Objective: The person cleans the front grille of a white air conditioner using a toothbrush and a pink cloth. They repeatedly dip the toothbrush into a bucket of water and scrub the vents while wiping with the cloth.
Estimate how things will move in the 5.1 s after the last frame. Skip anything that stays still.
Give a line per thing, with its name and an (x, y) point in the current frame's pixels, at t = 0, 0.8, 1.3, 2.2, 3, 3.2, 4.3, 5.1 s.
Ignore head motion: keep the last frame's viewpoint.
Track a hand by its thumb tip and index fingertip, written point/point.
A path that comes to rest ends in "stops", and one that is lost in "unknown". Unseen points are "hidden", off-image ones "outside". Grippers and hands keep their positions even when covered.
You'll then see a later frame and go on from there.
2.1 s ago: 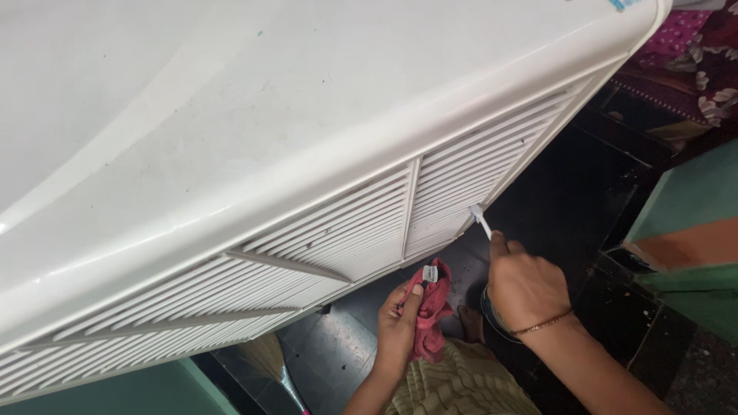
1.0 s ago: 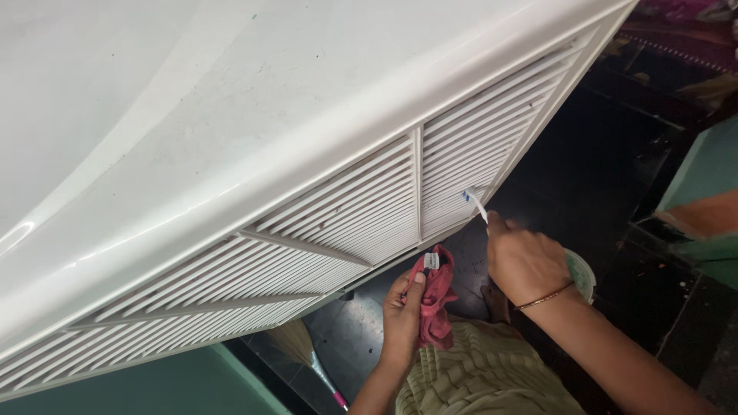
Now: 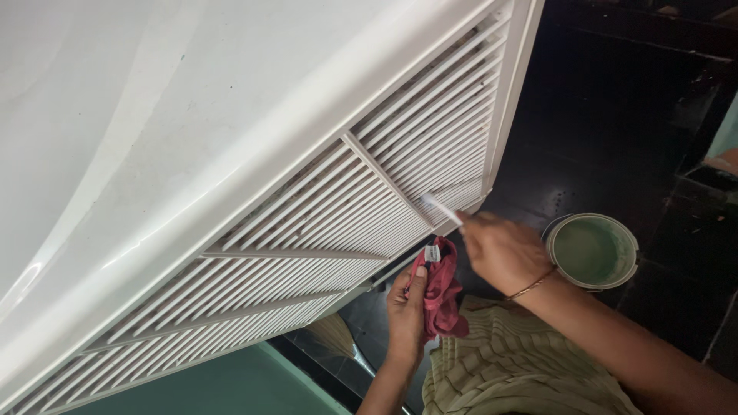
white toothbrush with blue bristles: (449, 213) (445, 222) (436, 221) (441, 219) (475, 203) (452, 218) (457, 218) (492, 194)
right hand: (466, 240)/(456, 218) (459, 241)/(447, 225) (462, 241)/(456, 224) (480, 245)/(471, 223) (490, 233)/(489, 220) (472, 242)/(468, 222) (473, 246)/(467, 229) (495, 229)/(495, 214)

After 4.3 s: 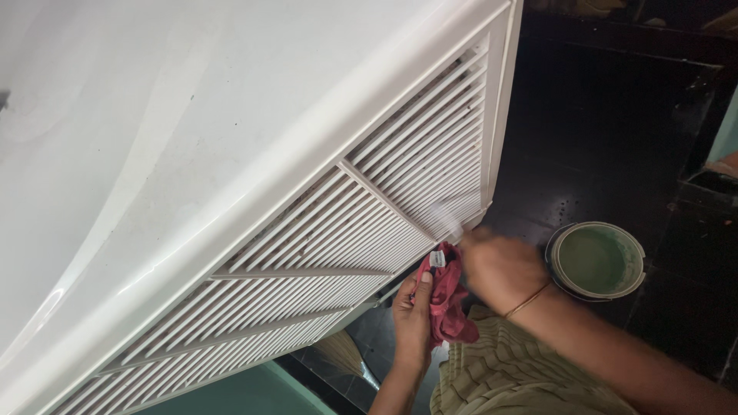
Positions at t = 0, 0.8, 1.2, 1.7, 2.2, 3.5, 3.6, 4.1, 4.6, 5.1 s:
white toothbrush with blue bristles: (453, 226) (487, 202) (482, 219) (495, 206) (465, 215) (464, 203) (481, 194) (450, 218) (450, 215) (461, 215)
right hand: (470, 253)/(463, 237) (491, 236)/(490, 221) (506, 240)/(494, 223) (512, 233)/(504, 208) (495, 240)/(487, 209) (489, 229)/(484, 206) (490, 225)/(486, 207) (476, 242)/(465, 217) (472, 246)/(462, 231) (472, 244)/(459, 226)

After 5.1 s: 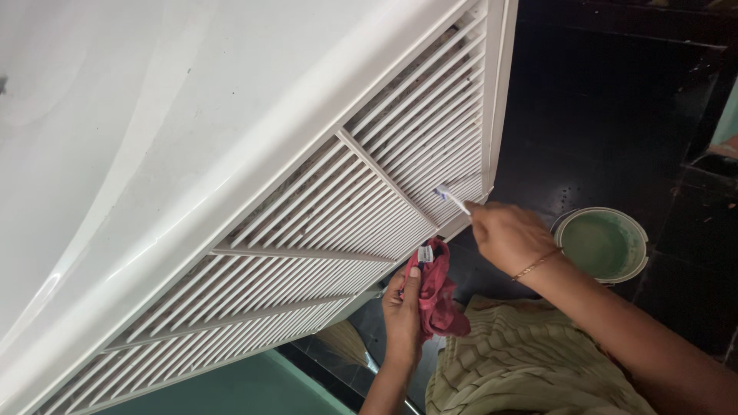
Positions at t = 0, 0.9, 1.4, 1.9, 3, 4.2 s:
white toothbrush with blue bristles: (459, 203) (445, 214) (458, 210) (451, 218) (464, 201) (448, 213)
left hand: (415, 269)/(427, 261) (418, 270)/(429, 265) (420, 269)/(432, 264) (421, 271)/(431, 265) (426, 272)/(436, 266) (430, 270)/(441, 279)

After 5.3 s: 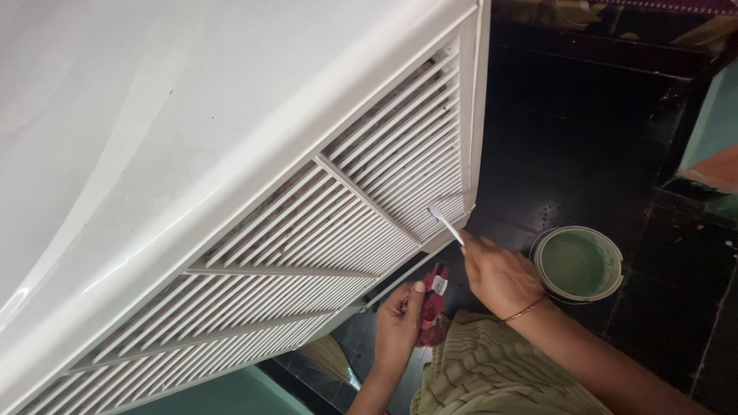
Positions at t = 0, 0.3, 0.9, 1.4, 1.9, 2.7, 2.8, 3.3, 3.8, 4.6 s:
white toothbrush with blue bristles: (452, 231) (471, 211) (449, 216) (470, 201) (469, 203) (467, 209) (442, 225) (458, 221) (455, 220) (438, 234)
pink cloth with white tag: (432, 305) (436, 310) (434, 308) (433, 306) (433, 306) (427, 303) (426, 303) (429, 301) (424, 303) (413, 310)
left hand: (420, 284)/(431, 293) (423, 288)/(434, 297) (422, 285)/(434, 295) (423, 284)/(433, 294) (421, 283)/(431, 288) (415, 281)/(427, 287) (415, 281)/(426, 286) (415, 279)/(428, 286) (411, 278)/(421, 294) (405, 294)/(408, 291)
right hand: (469, 256)/(464, 236) (484, 241)/(482, 219) (469, 235)/(466, 216) (475, 231)/(474, 222) (480, 219)/(485, 223) (468, 236)/(472, 231) (464, 237)/(465, 232) (465, 244)/(458, 230) (460, 248)/(452, 232) (465, 247)/(460, 237)

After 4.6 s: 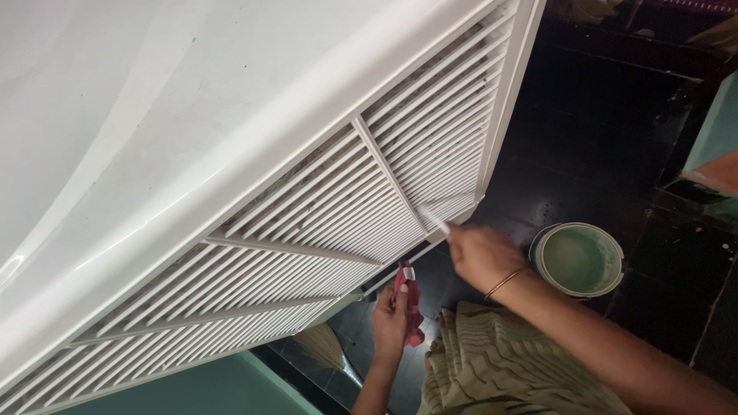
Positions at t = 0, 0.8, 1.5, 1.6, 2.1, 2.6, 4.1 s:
white toothbrush with blue bristles: (439, 224) (463, 200) (451, 202) (456, 204) (482, 194) (465, 207) (461, 217)
pink cloth with white tag: (411, 302) (413, 290) (419, 284) stops
left hand: (403, 285)/(406, 283) (405, 282)/(408, 274) (408, 278)/(412, 271) (409, 276)/(411, 268) (411, 271)/(416, 263) stops
right hand: (467, 237)/(462, 227) (482, 212)/(467, 201) (474, 210)/(466, 204) (478, 213)/(468, 208) (493, 213)/(493, 209) (493, 211)/(494, 206) (474, 230)/(479, 225)

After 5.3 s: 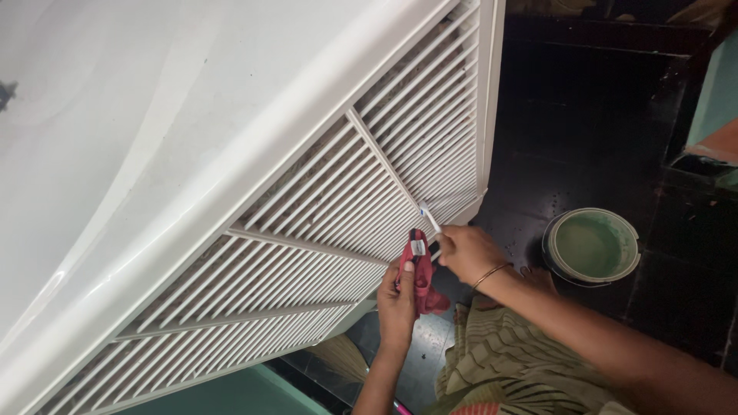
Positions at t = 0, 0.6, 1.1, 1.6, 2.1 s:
white toothbrush with blue bristles: (434, 224) (470, 196) (446, 219) (499, 228) (586, 247)
pink cloth with white tag: (422, 273) (418, 268) (421, 259) (422, 255) (457, 251)
left hand: (407, 265)/(416, 256) (405, 259)/(415, 253) (407, 251)/(416, 246) (409, 246)/(416, 238) (445, 246)/(450, 246)
right hand: (445, 234)/(441, 235) (474, 228)/(464, 217) (468, 232)/(461, 221) (509, 224)/(483, 231) (598, 260)/(597, 252)

